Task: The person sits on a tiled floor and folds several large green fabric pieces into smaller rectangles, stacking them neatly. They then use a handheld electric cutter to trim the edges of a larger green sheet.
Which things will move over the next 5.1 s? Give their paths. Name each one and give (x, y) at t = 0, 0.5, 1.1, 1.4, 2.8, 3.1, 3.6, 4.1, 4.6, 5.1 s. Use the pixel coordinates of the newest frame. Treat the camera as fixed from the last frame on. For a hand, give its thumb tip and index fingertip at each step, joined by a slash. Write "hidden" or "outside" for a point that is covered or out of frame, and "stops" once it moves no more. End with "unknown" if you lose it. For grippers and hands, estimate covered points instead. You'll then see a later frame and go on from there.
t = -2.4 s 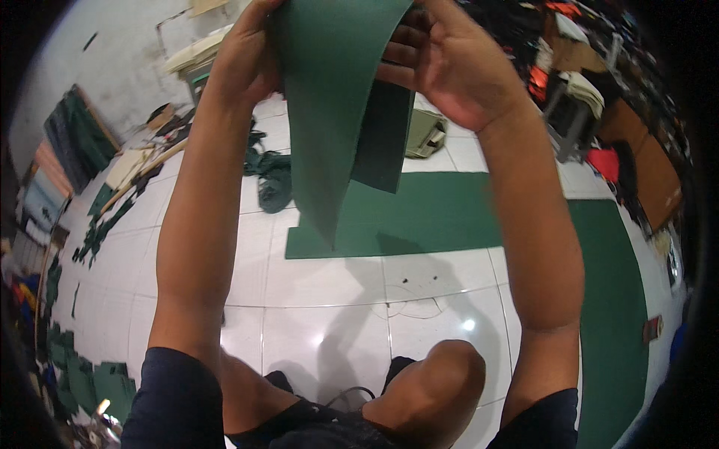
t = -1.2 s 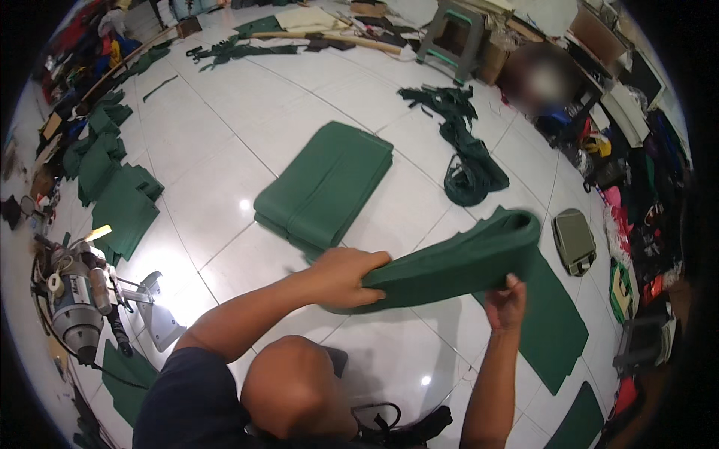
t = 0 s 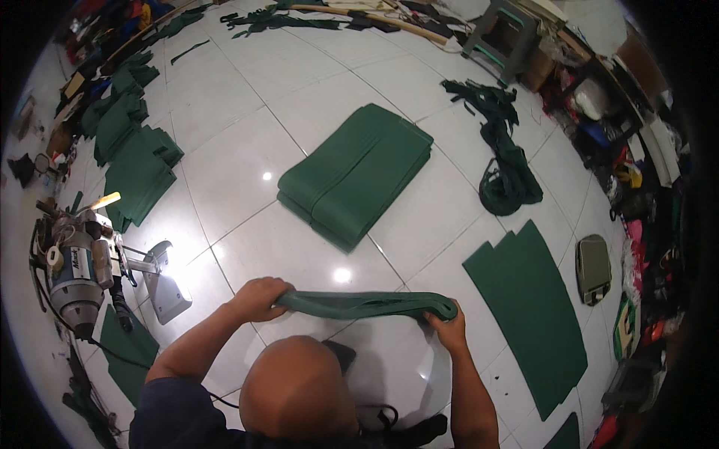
green fabric strip bundle: (368, 304) (340, 165) (346, 156) (342, 154) (341, 141) stops
green fabric strip bundle: (511, 331) (511, 331) (511, 331) (511, 331) (511, 331) (504, 338) (509, 340) (564, 345) (626, 303) (650, 250)
left hand: (284, 310)/(291, 291) (253, 218)/(253, 199) (304, 173)/(302, 180) (298, 170)/(296, 176) (471, 282)/(461, 269) (466, 279)/(459, 267) (511, 302)/(509, 293) (603, 332)/(594, 336) unknown
right hand: (427, 315)/(437, 300) (405, 95)/(420, 81) (446, 171)/(442, 148) (530, 247)/(532, 231) (519, 355)/(514, 355) (520, 348)/(510, 356) (522, 344)/(518, 349) (587, 378)/(587, 368) unknown

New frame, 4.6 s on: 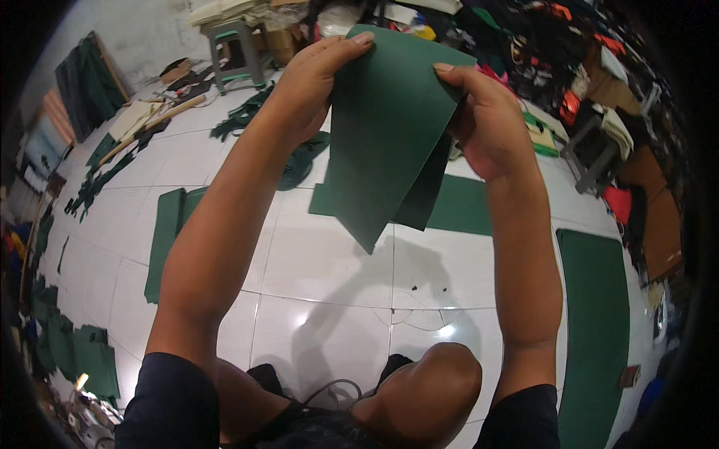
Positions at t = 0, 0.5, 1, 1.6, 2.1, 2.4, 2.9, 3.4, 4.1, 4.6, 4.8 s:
green fabric strip bundle: (388, 129) (291, 88) (227, 136) (275, 214) (269, 311) (272, 304) (266, 309) (277, 319) (273, 317) (269, 318) (254, 314)
left hand: (365, 38)/(374, 50) outside (100, 44)/(124, 30) (230, 282)/(225, 260) (251, 332)/(247, 319) (251, 331)/(246, 318) (225, 351)/(215, 335) (249, 348)/(248, 349) (239, 364)/(239, 359) (242, 365)/(245, 358) (239, 361)/(239, 354)
right hand: (444, 66)/(432, 70) outside (141, 80)/(200, 42) (309, 172)/(295, 154) (336, 297)/(348, 263) (322, 291)/(308, 250) (308, 285)/(307, 270) (315, 262)/(336, 243) (299, 296)/(312, 295) (291, 293)/(306, 289) (274, 280)/(290, 271)

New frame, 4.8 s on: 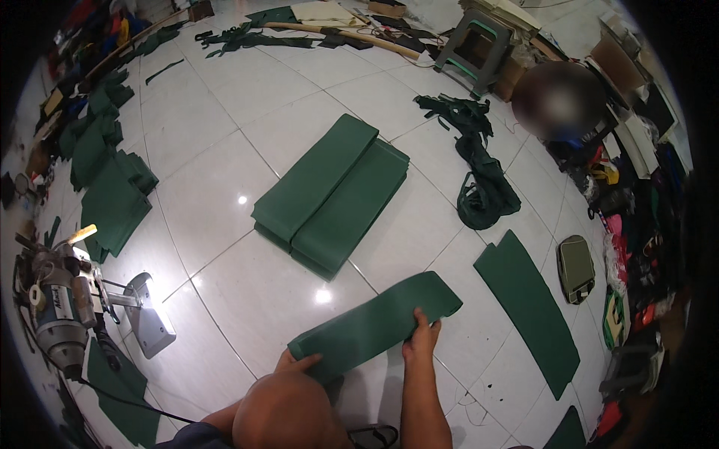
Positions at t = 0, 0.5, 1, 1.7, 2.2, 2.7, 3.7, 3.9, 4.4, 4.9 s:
green fabric strip bundle: (376, 326) (379, 195) (354, 199) (427, 215) stops
green fabric strip bundle: (522, 320) (522, 320) (522, 320) (522, 320) (522, 320) (526, 334) (578, 331) (592, 322) (635, 271) (623, 202)
left hand: (318, 354)/(317, 342) (328, 249)/(325, 239) (319, 232)/(310, 234) (459, 297)/(441, 284) (462, 246)/(450, 247) (461, 252)/(444, 244) (600, 299)/(591, 297) (624, 289)/(617, 293) unknown
right hand: (418, 308)/(429, 306) (416, 161)/(427, 164) (466, 261)/(472, 248) (518, 375)/(511, 375) (534, 359)/(523, 358) (537, 347)/(532, 349) (594, 347)/(593, 341) (621, 342)/(617, 330) unknown

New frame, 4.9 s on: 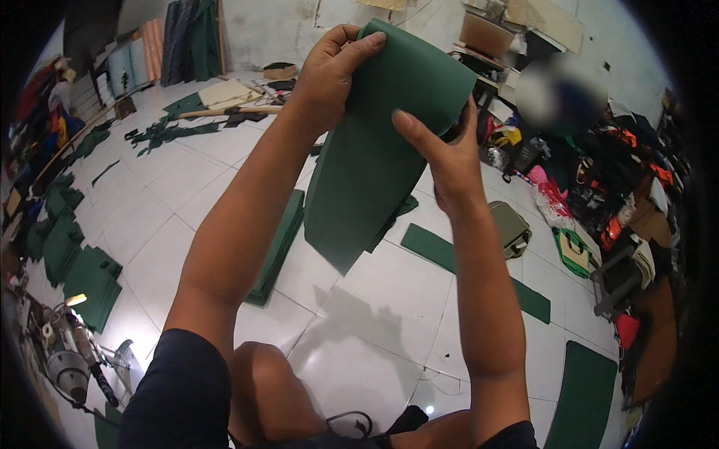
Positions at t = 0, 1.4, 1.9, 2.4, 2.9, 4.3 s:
green fabric strip bundle: (376, 146) (327, 324) (323, 331) (325, 331) (271, 277) (234, 227)
left hand: (375, 40)/(378, 41) (313, 339)/(311, 324) (281, 356)/(277, 340) (273, 358)/(270, 343) (231, 324)/(224, 311) (210, 246)/(203, 245)
right hand: (409, 115)/(441, 88) (373, 338)/(372, 307) (369, 330)/(376, 316) (368, 329)/(376, 317) (316, 245)/(332, 230) (511, 327)/(517, 316)

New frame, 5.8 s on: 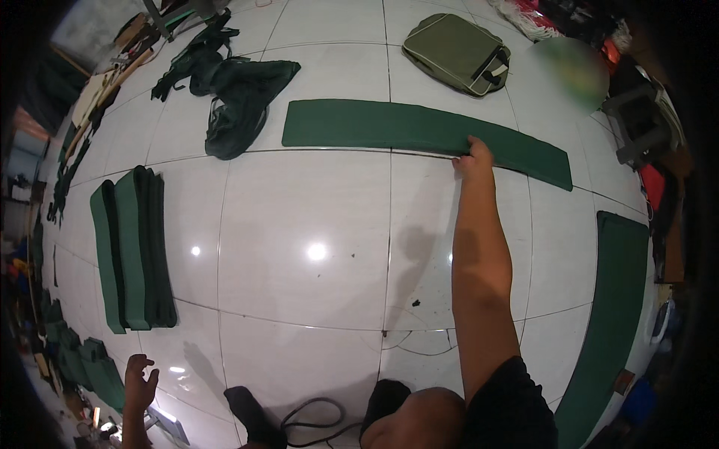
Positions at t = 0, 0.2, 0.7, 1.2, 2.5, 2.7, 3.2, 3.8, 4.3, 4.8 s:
green fabric strip bundle: (433, 129) (436, 127) (456, 106) (367, 108) (176, 256) (209, 268) (179, 251) (265, 266) (270, 300) (269, 304)
left hand: (155, 375)/(150, 365) (154, 373)/(148, 363) (144, 355)/(140, 348) (187, 172)/(204, 137) (144, 332)/(126, 220) (242, 351)/(224, 254) (259, 324)/(237, 278) (246, 300)/(237, 272) (277, 303)/(273, 273) (267, 316)/(256, 284)
right hand: (471, 134)/(471, 137) (473, 130)/(471, 133) (492, 109)/(496, 112) (462, 41)/(429, 22) unknown

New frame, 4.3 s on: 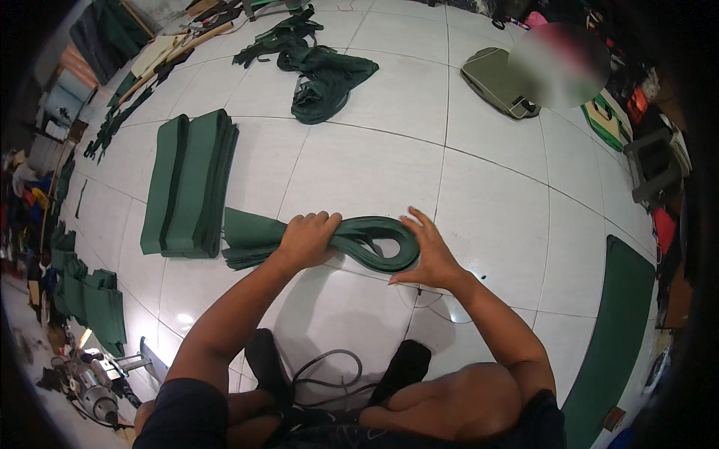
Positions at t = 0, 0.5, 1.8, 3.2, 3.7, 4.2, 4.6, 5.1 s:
green fabric strip bundle: (331, 239) (328, 243) (338, 230) (344, 248) (227, 216) (184, 185) (184, 185) (187, 175)
left hand: (330, 250)/(335, 221) (317, 262)/(316, 229) (304, 246)/(300, 227) (268, 270)/(269, 251) (195, 298)/(194, 278) (186, 224)/(194, 230) (172, 240)/(184, 236) (172, 286)/(179, 288)
right hand: (396, 275)/(405, 222) (393, 261)/(406, 241) (403, 259)/(412, 213) (419, 259)/(425, 230) (307, 132)/(311, 104) (209, 120)/(211, 89) (197, 206)/(224, 200) (232, 236)/(246, 213)

